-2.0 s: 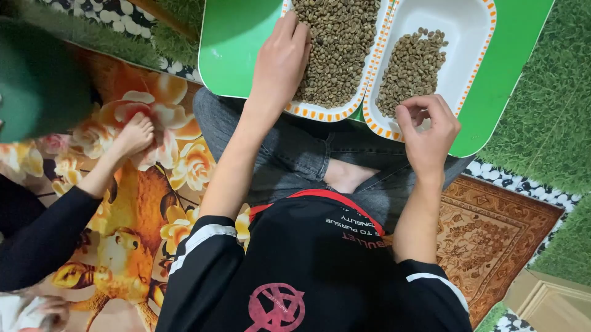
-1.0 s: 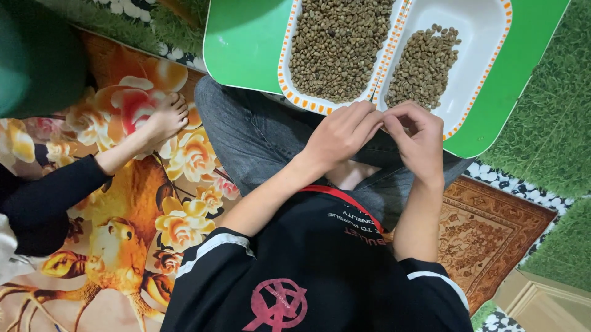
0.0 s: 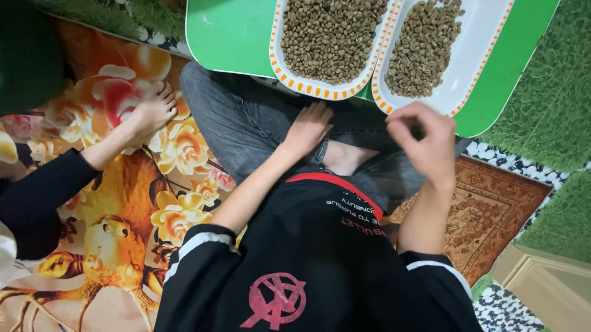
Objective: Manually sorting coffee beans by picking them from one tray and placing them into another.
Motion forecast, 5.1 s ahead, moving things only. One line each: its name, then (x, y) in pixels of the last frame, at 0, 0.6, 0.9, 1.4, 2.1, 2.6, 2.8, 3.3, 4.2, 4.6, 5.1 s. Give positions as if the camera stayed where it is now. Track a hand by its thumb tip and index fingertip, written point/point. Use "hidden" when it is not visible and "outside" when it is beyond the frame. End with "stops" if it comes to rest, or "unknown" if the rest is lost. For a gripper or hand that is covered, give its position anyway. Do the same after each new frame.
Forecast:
left hand: (331, 125)/(329, 117) (335, 132)/(331, 127) (312, 142)/(313, 135) (284, 30)/(286, 25) (285, 38)/(287, 28) (363, 87)/(361, 91) (361, 95)/(359, 90) (335, 56)/(335, 53) (387, 96)/(387, 88) (365, 88)/(368, 78) (347, 78)/(351, 80)
right hand: (389, 122)/(390, 119) (341, 131)/(340, 120) (333, 132)/(336, 125) (342, 140)/(342, 135) (413, 75)/(417, 74) (371, 89)/(369, 88) (380, 96)/(383, 92) (439, 84)/(441, 80) (384, 88)/(390, 79) (422, 84)/(426, 88) (355, 106)/(363, 99)

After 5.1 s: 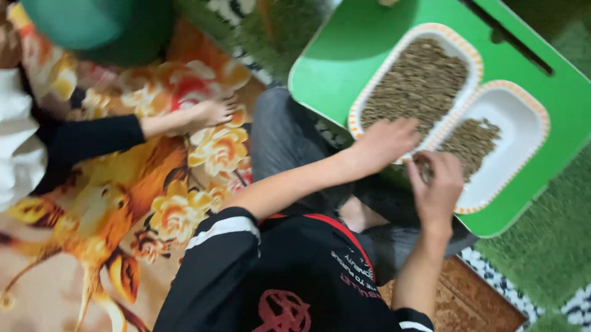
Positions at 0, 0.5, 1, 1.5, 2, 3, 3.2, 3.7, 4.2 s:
left hand: (406, 138)/(409, 141) (405, 136)/(402, 136) (408, 143)/(397, 134) (406, 131)/(400, 129) (392, 139)/(398, 132) (406, 138)/(410, 133) (411, 142)/(415, 135) (413, 137)/(415, 139) (412, 142)/(420, 141)
right hand: (409, 161)/(419, 158) (401, 151)/(411, 148) (409, 148)/(414, 152) (463, 178)/(467, 183) (431, 163)/(438, 162) (418, 150)/(427, 146) (416, 147)/(423, 143) (416, 148)/(421, 149) (442, 152)/(451, 158)

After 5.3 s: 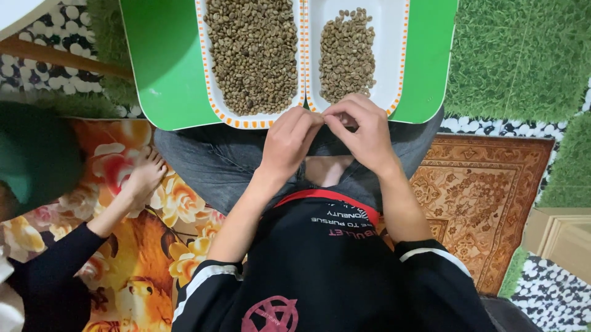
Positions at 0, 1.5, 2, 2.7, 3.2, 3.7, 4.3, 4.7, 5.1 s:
left hand: (324, 115)/(324, 120) (268, 87)/(267, 79) (275, 88)/(277, 75) (278, 81)/(284, 83) (281, 100)/(287, 88) (306, 101)/(314, 92) (307, 98)/(313, 89) (300, 101)/(302, 93) (304, 98)/(312, 87)
right hand: (328, 113)/(326, 115) (337, 91)/(340, 84) (335, 93)/(337, 88) (319, 107)/(321, 102) (297, 99)/(298, 94) (322, 103)/(321, 100) (329, 99)/(329, 98) (350, 59)/(361, 52) (313, 99)/(309, 95)

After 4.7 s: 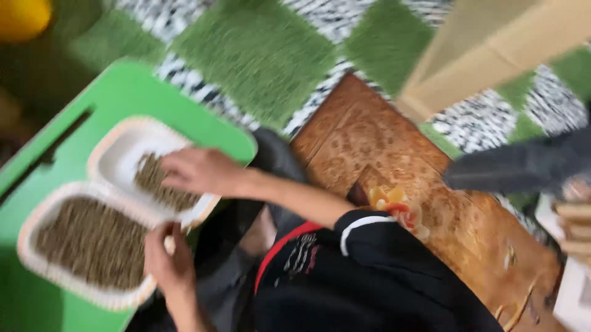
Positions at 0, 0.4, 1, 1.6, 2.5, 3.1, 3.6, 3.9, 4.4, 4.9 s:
left hand: (177, 228)/(171, 223) (165, 236)/(162, 224) (139, 241)/(137, 229) (101, 242)/(82, 244) (90, 232)/(77, 235) (92, 240)/(81, 244) (138, 225)/(142, 233) (130, 238)/(121, 239) (87, 222)/(76, 220) (86, 215)/(77, 213)
right hand: (168, 181)/(171, 168) (179, 223)/(173, 223) (162, 173)/(159, 174) (152, 199)/(153, 199) (156, 198)/(154, 196) (154, 201)/(155, 199) (151, 214)/(157, 217) (151, 187)/(154, 188) (157, 193)/(159, 193) (157, 194)/(159, 194)

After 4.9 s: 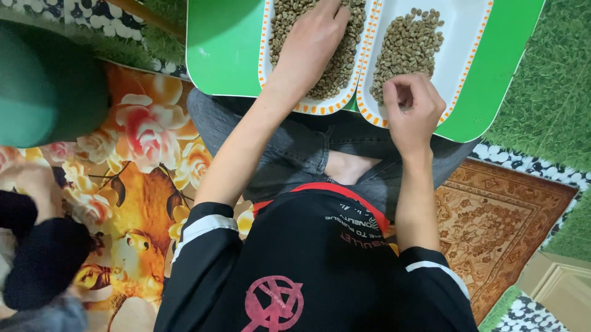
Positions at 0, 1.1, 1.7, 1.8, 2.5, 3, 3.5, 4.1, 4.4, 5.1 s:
left hand: (340, 26)/(341, 17) (364, 87)/(370, 92) (363, 95)/(380, 97) (363, 98)/(381, 96) (367, 101)/(373, 100) (309, 61)/(297, 37) (321, 53)/(305, 8) (304, 55)/(302, 24) (295, 52)/(304, 29) (301, 51)/(308, 43)
right hand: (387, 85)/(390, 88) (376, 88)/(372, 90) (395, 86)/(397, 94) (406, 78)/(406, 93) (375, 98)/(377, 99) (388, 65)/(392, 63) (333, 11)/outside (322, 16)/(314, 6) (340, 35)/(332, 31) (405, 77)/(403, 74)

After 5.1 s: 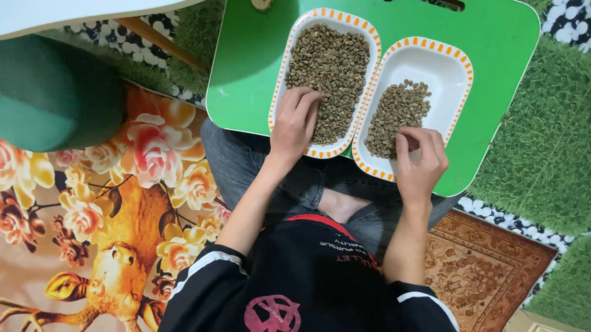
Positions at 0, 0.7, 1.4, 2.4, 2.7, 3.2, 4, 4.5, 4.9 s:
left hand: (315, 100)/(322, 95) (317, 99)/(322, 93) (310, 96)/(320, 84) (316, 103)/(319, 90) (319, 108)/(321, 92) (328, 115)/(330, 98) (327, 106)/(323, 103) (326, 106)/(324, 104) (330, 110)/(328, 107)
right hand: (402, 132)/(401, 130) (399, 129)/(398, 128) (327, 93)/(325, 91) (358, 115)/(359, 115) (388, 115)/(393, 117) (332, 113)/(331, 115) (386, 117)/(387, 112) (331, 113)/(334, 104) (335, 107)/(334, 106)

